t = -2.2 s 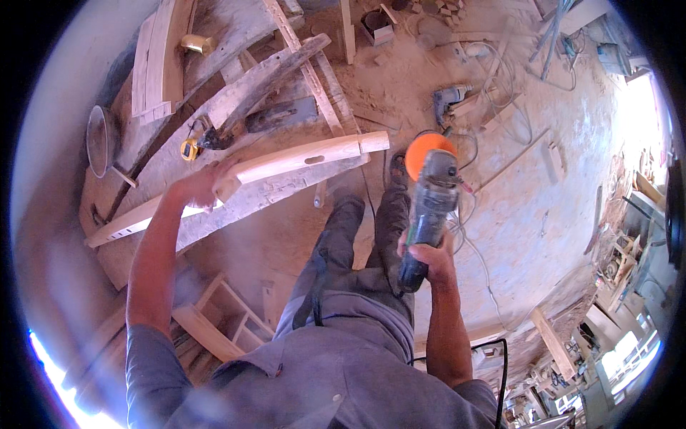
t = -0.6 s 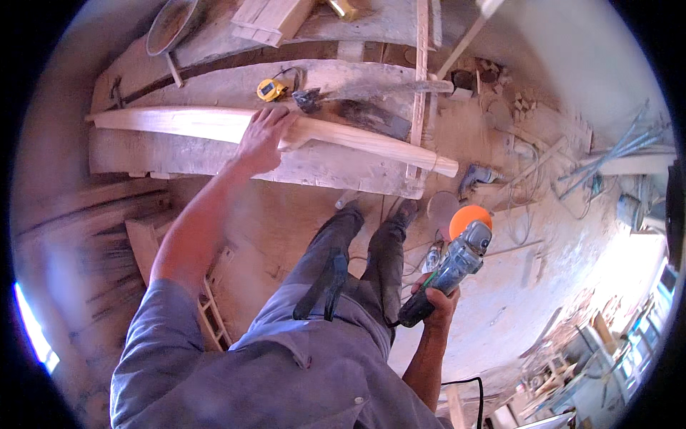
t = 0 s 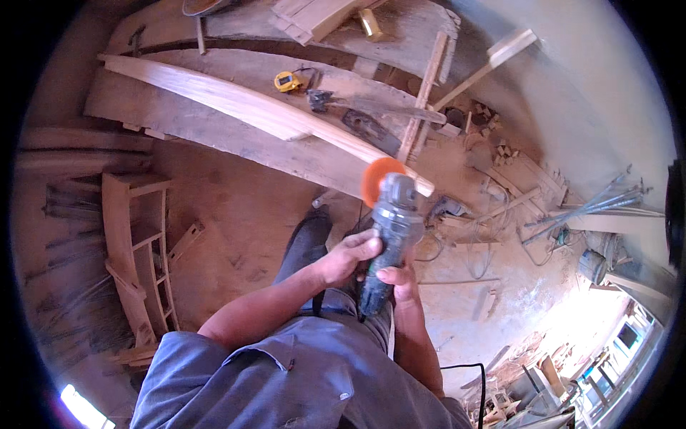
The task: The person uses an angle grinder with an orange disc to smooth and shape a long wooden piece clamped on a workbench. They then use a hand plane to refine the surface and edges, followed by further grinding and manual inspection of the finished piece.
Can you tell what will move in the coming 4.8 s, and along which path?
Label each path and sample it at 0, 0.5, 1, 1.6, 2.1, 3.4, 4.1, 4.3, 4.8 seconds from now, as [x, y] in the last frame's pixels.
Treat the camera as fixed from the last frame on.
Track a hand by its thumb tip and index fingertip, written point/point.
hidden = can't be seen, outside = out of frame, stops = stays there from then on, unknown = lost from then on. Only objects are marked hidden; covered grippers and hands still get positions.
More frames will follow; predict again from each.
angle grinder with orange disc: [391, 231] [340, 246] [254, 161] [243, 103] [255, 104] [258, 108] [262, 107] [261, 108] [274, 132]
patterned brass leg cap: [369, 23] [369, 23] [369, 23] [370, 23] [453, 147] [412, 186] [410, 189] [415, 189] [429, 190]
left hand: [377, 238]/[391, 242] [348, 265]/[367, 238] [295, 179]/[292, 179] [273, 131]/[265, 132] [273, 127]/[263, 133] [266, 124]/[252, 124] [269, 124]/[256, 124] [268, 126]/[255, 126] [286, 149]/[275, 150]
right hand: [384, 271]/[373, 241] [355, 279]/[332, 255] [396, 145]/[399, 135] [373, 38]/[382, 20] [471, 154]/[469, 144] [420, 199]/[420, 188] [419, 198]/[417, 190] [416, 196]/[415, 183] [399, 226]/[407, 199]

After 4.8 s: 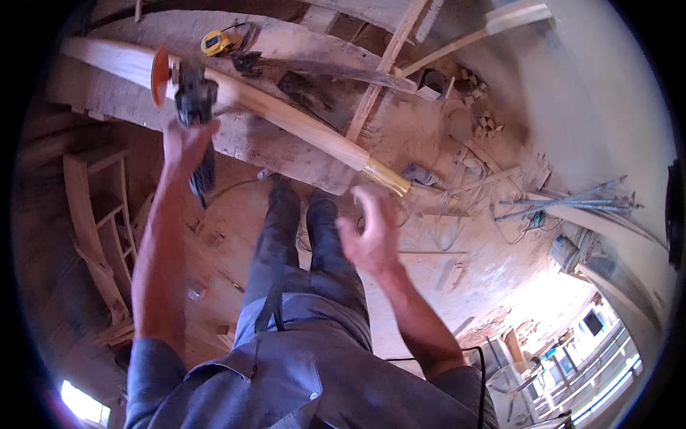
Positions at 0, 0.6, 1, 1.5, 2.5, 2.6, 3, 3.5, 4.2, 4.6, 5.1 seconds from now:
angle grinder with orange disc: [195, 109] [283, 192] [344, 44] outside hidden hidden hidden hidden hidden hidden hidden
long shaped wooden leg: [227, 92] [227, 92] [227, 92] [227, 92] [196, 92] [194, 92] [181, 133] [130, 160] hidden hidden hidden
patterned brass leg cap: [386, 177] [386, 177] [386, 177] [386, 177] [382, 186] [381, 191] [369, 274] [362, 345] hidden hidden hidden
left hand: [217, 123]/[208, 123] [298, 182]/[288, 171] [292, 241]/[287, 231] [265, 288]/[259, 281] [294, 188]/[308, 180] [294, 171]/[312, 163] [274, 180]/[278, 179] [330, 366]/[343, 294] unknown
right hand: [346, 219]/[357, 188] [291, 241]/[311, 201] [430, 108]/[413, 98] [399, 11]/[386, 22] [380, 204]/[392, 180] [381, 208]/[394, 183] [365, 302]/[379, 269] [353, 365]/[356, 332] unknown

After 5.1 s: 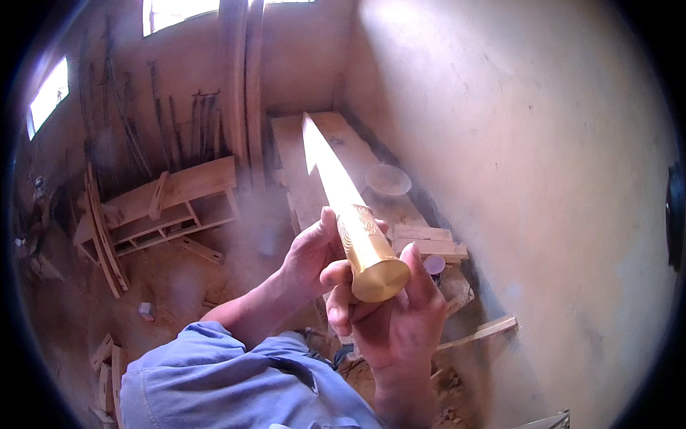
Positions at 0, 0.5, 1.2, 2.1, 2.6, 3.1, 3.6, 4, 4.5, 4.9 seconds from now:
long shaped wooden leg: [325, 164] [329, 171] [332, 170] [325, 211] [317, 166] [319, 151] [324, 165] [339, 214] [337, 254] [335, 268]
patterned brass leg cap: [370, 253] [375, 265] [387, 281] [347, 342] [325, 275] [336, 252] [360, 277] [384, 328] [373, 344] [367, 350]
left hand: [318, 207]/[369, 211] [333, 219]/[373, 220] [347, 201]/[363, 206] [347, 258]/[350, 271] [305, 175]/[319, 178] [311, 157]/[323, 161] [330, 172]/[339, 177] [367, 238]/[364, 244] [354, 257]/[367, 266] [369, 320]/[372, 323]
right hand: [426, 244]/[346, 230] [351, 296]/[404, 246] [362, 304]/[413, 278] [355, 345]/[343, 337] [325, 308]/[338, 264] [338, 275]/[343, 238] [413, 300]/[368, 256] [384, 354]/[382, 316] [364, 356]/[379, 330] [365, 362]/[379, 335]

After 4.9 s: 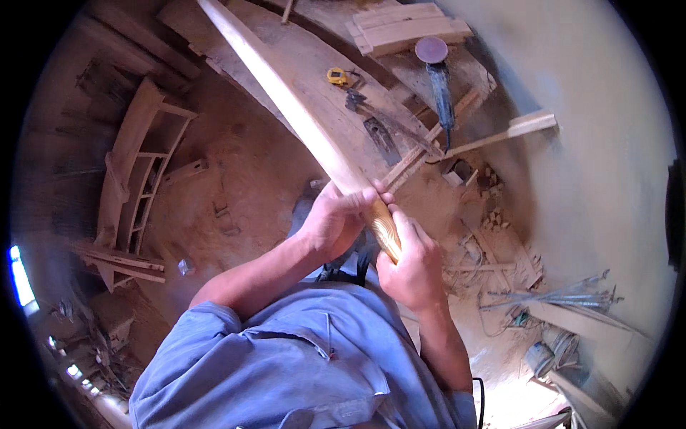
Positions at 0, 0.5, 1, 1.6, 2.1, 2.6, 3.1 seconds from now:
long shaped wooden leg: [295, 113] [310, 112] [324, 119] [331, 116] [322, 121] [285, 100] [271, 122]
patterned brass leg cap: [385, 231] [389, 213] [386, 206] [385, 209] [421, 250] [441, 146] [477, 94]
left hand: [368, 188]/[377, 182] [384, 199]/[387, 193] [348, 193]/[350, 183] [337, 143]/[342, 141] [336, 154]/[340, 152] [365, 227]/[378, 222] [359, 238]/[371, 234]
right hand: [388, 248]/[394, 201] [392, 231]/[396, 203] [393, 219]/[395, 202] [395, 228]/[395, 214] [420, 260]/[422, 248] [425, 151]/[437, 153] [463, 99]/[474, 101]

